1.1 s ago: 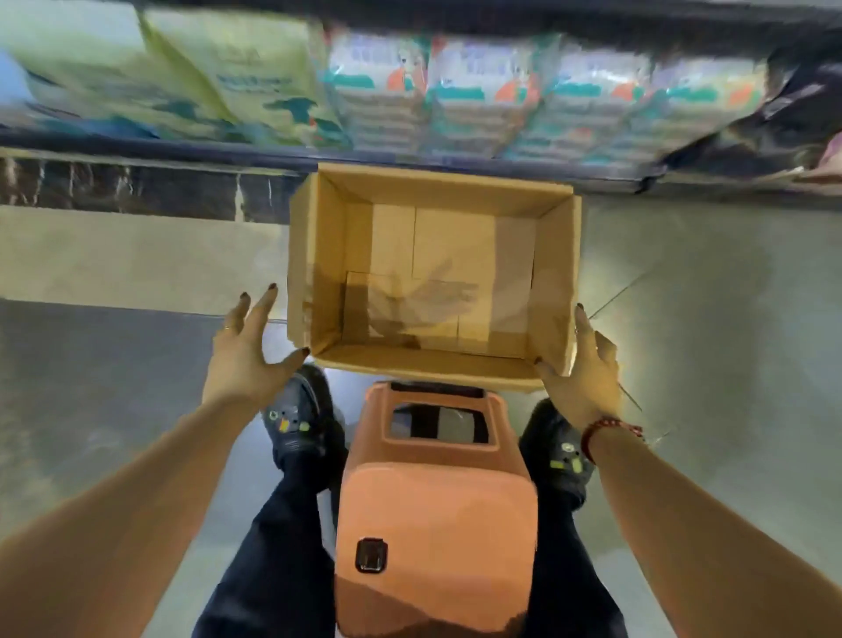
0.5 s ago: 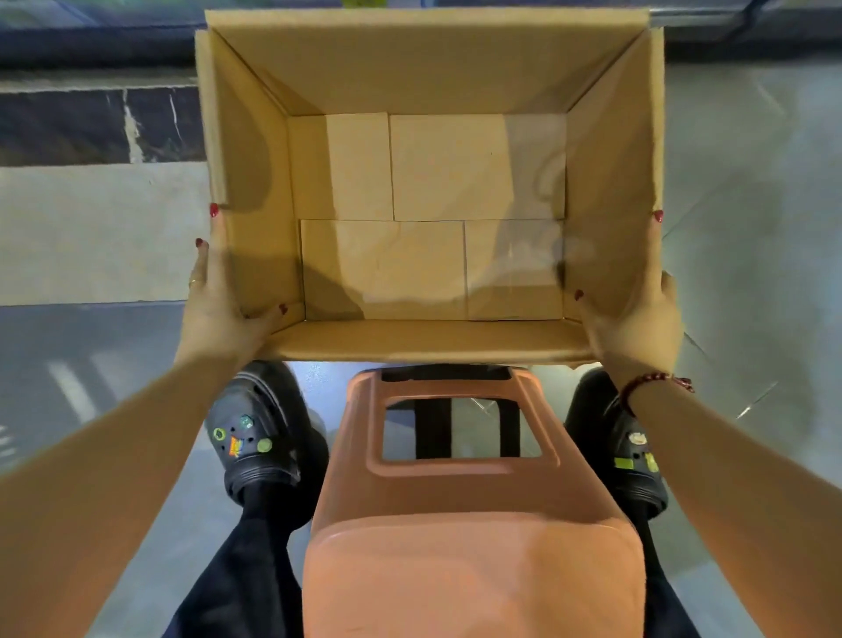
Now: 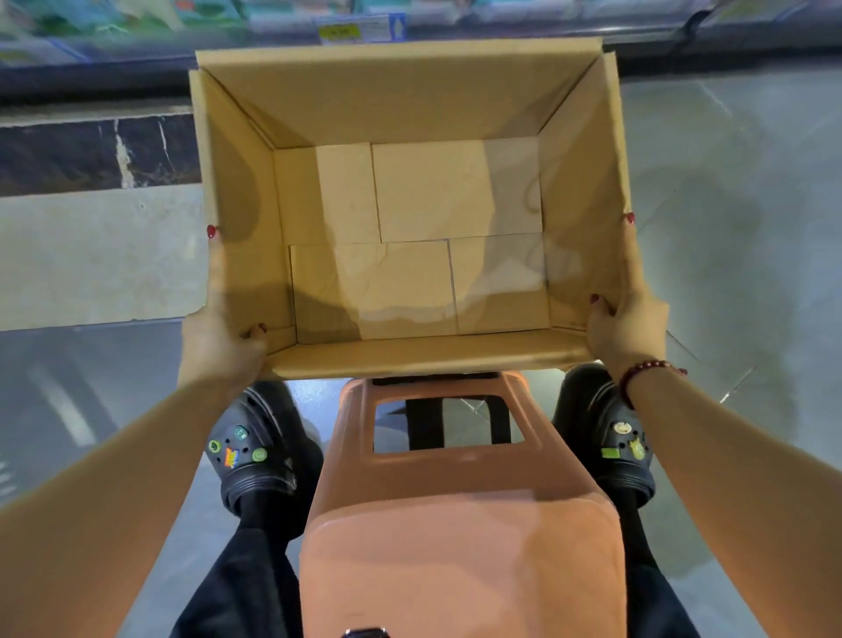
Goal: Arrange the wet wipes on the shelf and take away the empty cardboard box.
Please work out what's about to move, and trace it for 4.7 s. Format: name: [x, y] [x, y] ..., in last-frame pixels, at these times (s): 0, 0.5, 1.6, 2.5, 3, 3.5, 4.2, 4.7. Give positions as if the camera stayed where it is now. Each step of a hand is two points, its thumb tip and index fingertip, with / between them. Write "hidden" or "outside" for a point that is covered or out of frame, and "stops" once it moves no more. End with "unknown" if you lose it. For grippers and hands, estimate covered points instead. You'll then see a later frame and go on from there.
empty brown cardboard box: [414, 213] [468, 187] hidden hidden hidden hidden hidden hidden
left hand: [252, 329]/[206, 233] outside unknown
right hand: [612, 303]/[628, 240] outside unknown

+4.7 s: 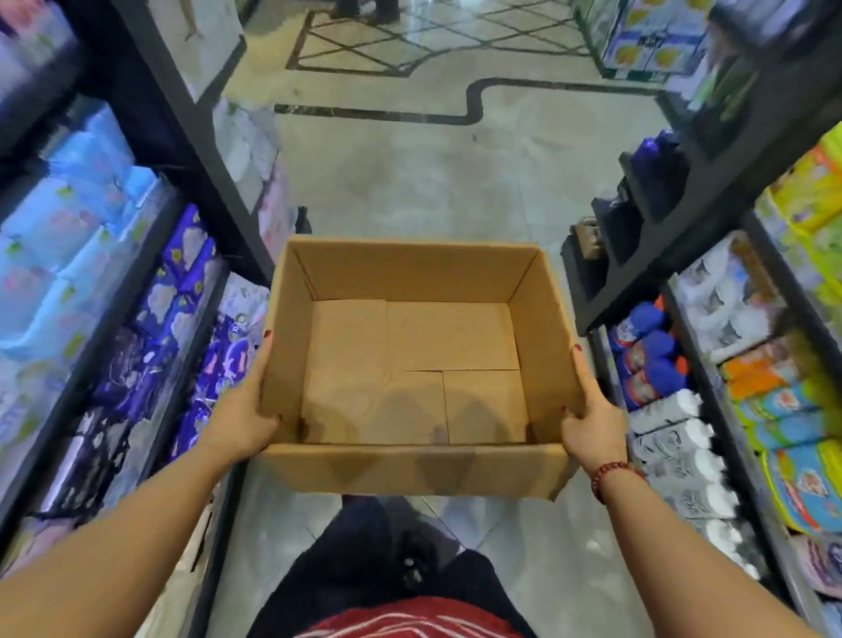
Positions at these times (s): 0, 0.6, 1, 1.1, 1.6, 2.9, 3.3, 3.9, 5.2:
empty brown cardboard box: [417, 367] [419, 168] [428, 119] [431, 95] [417, 46] outside outside outside [189, 83]
left hand: [281, 408]/[274, 322] [327, 190]/[320, 136] [354, 134]/[344, 84] [359, 122]/[352, 65] [359, 72]/[344, 37] [264, 4]/outside [228, 8]/[195, 2] [219, 7]/outside [244, 78]/[238, 83]
right hand: [569, 401]/[580, 336] [526, 198]/[531, 151] unknown

